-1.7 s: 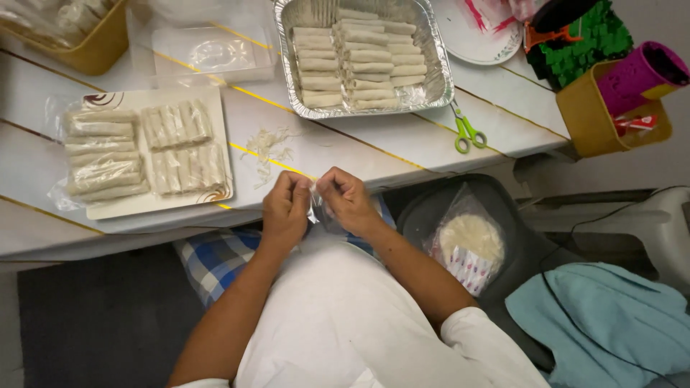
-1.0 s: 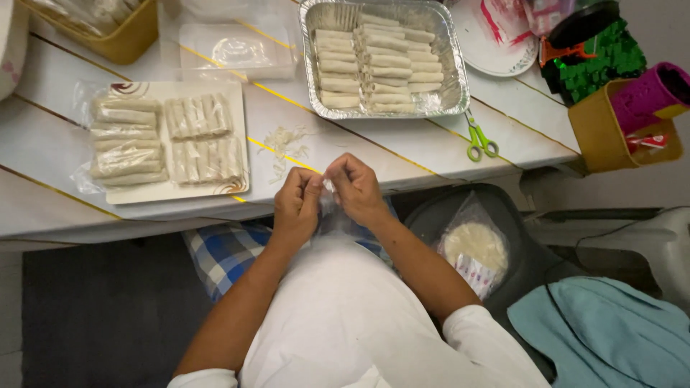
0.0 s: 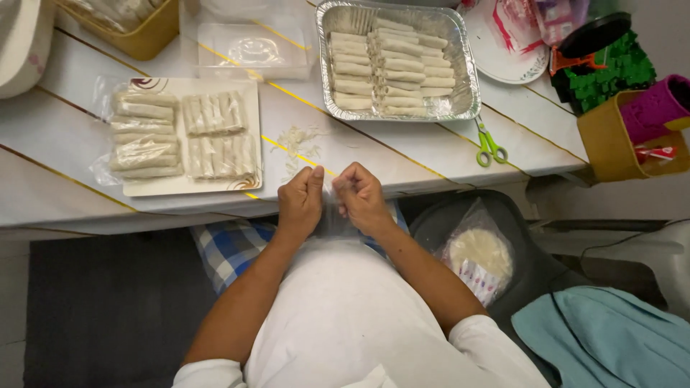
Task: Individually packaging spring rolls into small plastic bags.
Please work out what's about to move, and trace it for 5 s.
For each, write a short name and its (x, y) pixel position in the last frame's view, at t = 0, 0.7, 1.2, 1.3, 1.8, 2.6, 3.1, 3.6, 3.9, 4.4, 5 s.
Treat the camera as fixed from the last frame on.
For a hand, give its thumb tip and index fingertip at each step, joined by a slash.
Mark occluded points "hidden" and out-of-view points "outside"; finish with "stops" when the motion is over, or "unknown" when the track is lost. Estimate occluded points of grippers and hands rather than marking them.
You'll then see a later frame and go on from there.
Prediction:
left hand: (317, 167)/(316, 195) (316, 169)/(319, 183) (325, 172)/(319, 202) (329, 173)/(322, 204) (325, 173)/(326, 177) (323, 171)/(324, 191) (330, 174)/(331, 177) (327, 172)/(326, 197) (334, 182)/(326, 200) (326, 169)/(327, 179) (325, 172)/(325, 189)
right hand: (336, 178)/(336, 186) (330, 189)/(334, 170) (339, 174)/(335, 189) (342, 173)/(338, 192) (333, 181)/(335, 180) (345, 172)/(341, 184) (338, 178)/(339, 180) (333, 185)/(334, 185) (334, 184)/(336, 182) (340, 179)/(338, 202) (337, 187)/(334, 193)

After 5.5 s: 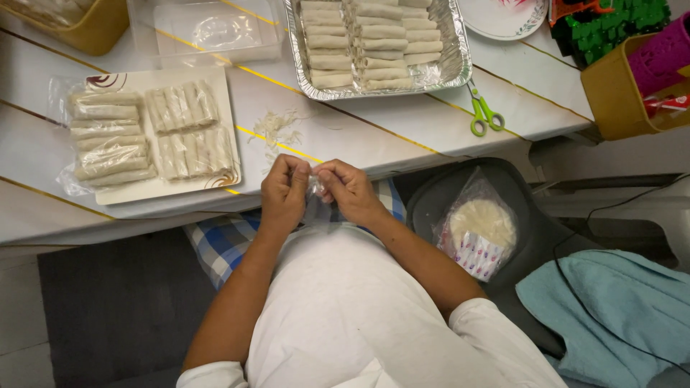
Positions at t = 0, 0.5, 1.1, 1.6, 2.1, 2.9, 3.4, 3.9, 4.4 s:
small clear plastic bag: (317, 198) (316, 205) (314, 195) (317, 197) (321, 195) (326, 197) (325, 195) (332, 202) (327, 193)
left hand: (302, 162)/(305, 176) (310, 165)/(309, 175) (316, 168)/(303, 166) (319, 169)/(315, 166) (318, 171)/(319, 169) (320, 175)/(317, 166) (319, 169)/(315, 161) (331, 178)/(331, 173) (321, 171)/(320, 167)
right hand: (321, 170)/(314, 178) (313, 182)/(322, 187) (318, 183)/(327, 182) (321, 176)/(321, 172) (320, 183)/(328, 179) (318, 184)/(328, 181) (322, 181)/(338, 176) (322, 189)/(337, 174) (321, 190)/(326, 168)

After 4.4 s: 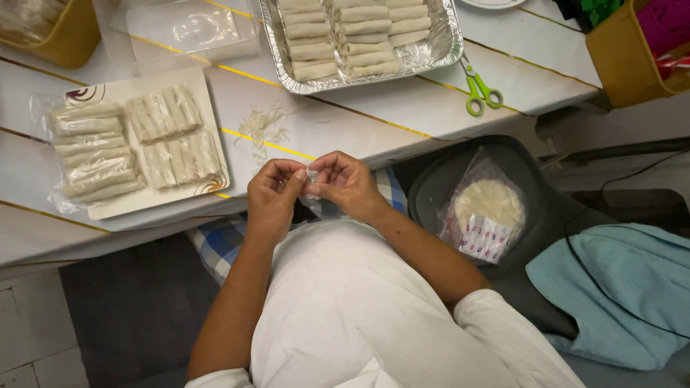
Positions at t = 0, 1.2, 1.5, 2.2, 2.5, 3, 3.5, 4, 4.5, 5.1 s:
left hand: (305, 171)/(305, 166) (306, 175)/(298, 162) (304, 171)/(295, 161) (316, 178)/(313, 162) (313, 176)/(304, 177) (314, 180)/(311, 168) (310, 168)/(312, 185) (301, 164)/(301, 182) (297, 165)/(305, 171) (308, 172)/(305, 176)
right hand: (308, 190)/(312, 167) (305, 193)/(313, 175) (313, 176)/(315, 174) (315, 181)/(314, 174) (316, 177)/(316, 178) (317, 181)/(316, 169) (313, 187)/(316, 175) (309, 190)/(315, 186) (327, 161)/(318, 173) (320, 176)/(314, 177)

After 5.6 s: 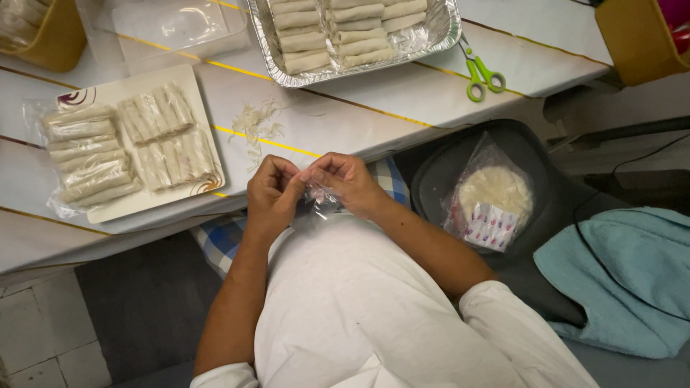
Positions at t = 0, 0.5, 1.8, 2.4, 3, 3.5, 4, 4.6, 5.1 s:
small clear plastic bag: (318, 198) (318, 188) (318, 188) (314, 181) (313, 182) (315, 188) (316, 191) (323, 191) (332, 191)
left hand: (305, 171)/(296, 176) (295, 162)/(302, 168) (308, 167)/(296, 154) (288, 163)/(274, 155) (304, 170)/(288, 159) (310, 177)/(292, 166) (299, 182)/(298, 176) (311, 181)/(310, 176) (332, 187)/(331, 182)
right hand: (310, 171)/(307, 172) (313, 169)/(312, 171) (319, 169)/(316, 172) (320, 163)/(316, 168) (320, 166)/(318, 168) (307, 178)/(317, 164) (317, 184)/(323, 174) (337, 194)/(323, 189) (342, 191)/(349, 203)

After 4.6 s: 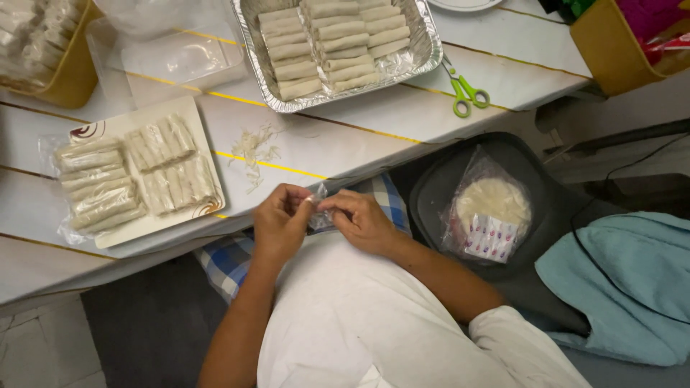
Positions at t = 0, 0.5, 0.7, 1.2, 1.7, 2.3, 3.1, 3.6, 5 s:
small clear plastic bag: (320, 209) (329, 208) (327, 203) (326, 191) (323, 170) (327, 146) (309, 153) (310, 148) (312, 157)
left hand: (308, 200)/(307, 195) (328, 204)/(328, 200) (337, 214)/(325, 198) (316, 191)/(311, 185) (312, 157)/(302, 155) (331, 162)/(328, 162) (303, 158)/(296, 146) (299, 140)/(296, 136) (302, 151)/(294, 147)
right hand: (333, 211)/(320, 207) (338, 208)/(346, 219) (328, 202)/(346, 210) (335, 193)/(345, 191) (322, 195)/(333, 176) (326, 149)/(341, 138) (320, 166)/(321, 154) (316, 155)/(317, 153) (310, 156)/(327, 163)

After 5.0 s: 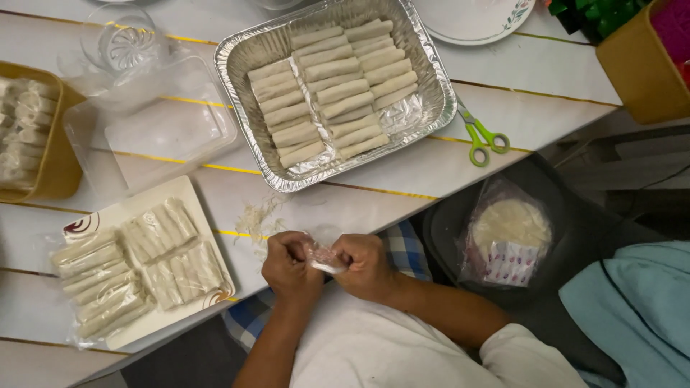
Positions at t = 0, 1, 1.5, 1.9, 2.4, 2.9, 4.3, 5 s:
small clear plastic bag: (322, 253) (311, 255) (309, 247) (298, 253) (304, 250) (306, 243) (311, 241) (323, 241)
left hand: (311, 241)/(302, 240) (298, 251)/(289, 262) (299, 259)/(294, 257) (285, 244)/(274, 260) (294, 248)/(282, 261) (292, 252)/(288, 260) (306, 242)/(291, 257) (322, 263)/(316, 262)
right hand: (321, 258)/(340, 265) (311, 246)/(331, 259) (310, 240)/(322, 252) (305, 238)/(322, 253) (310, 249)/(324, 250) (316, 247)/(326, 245) (316, 227)/(333, 237) (322, 223)/(337, 227)

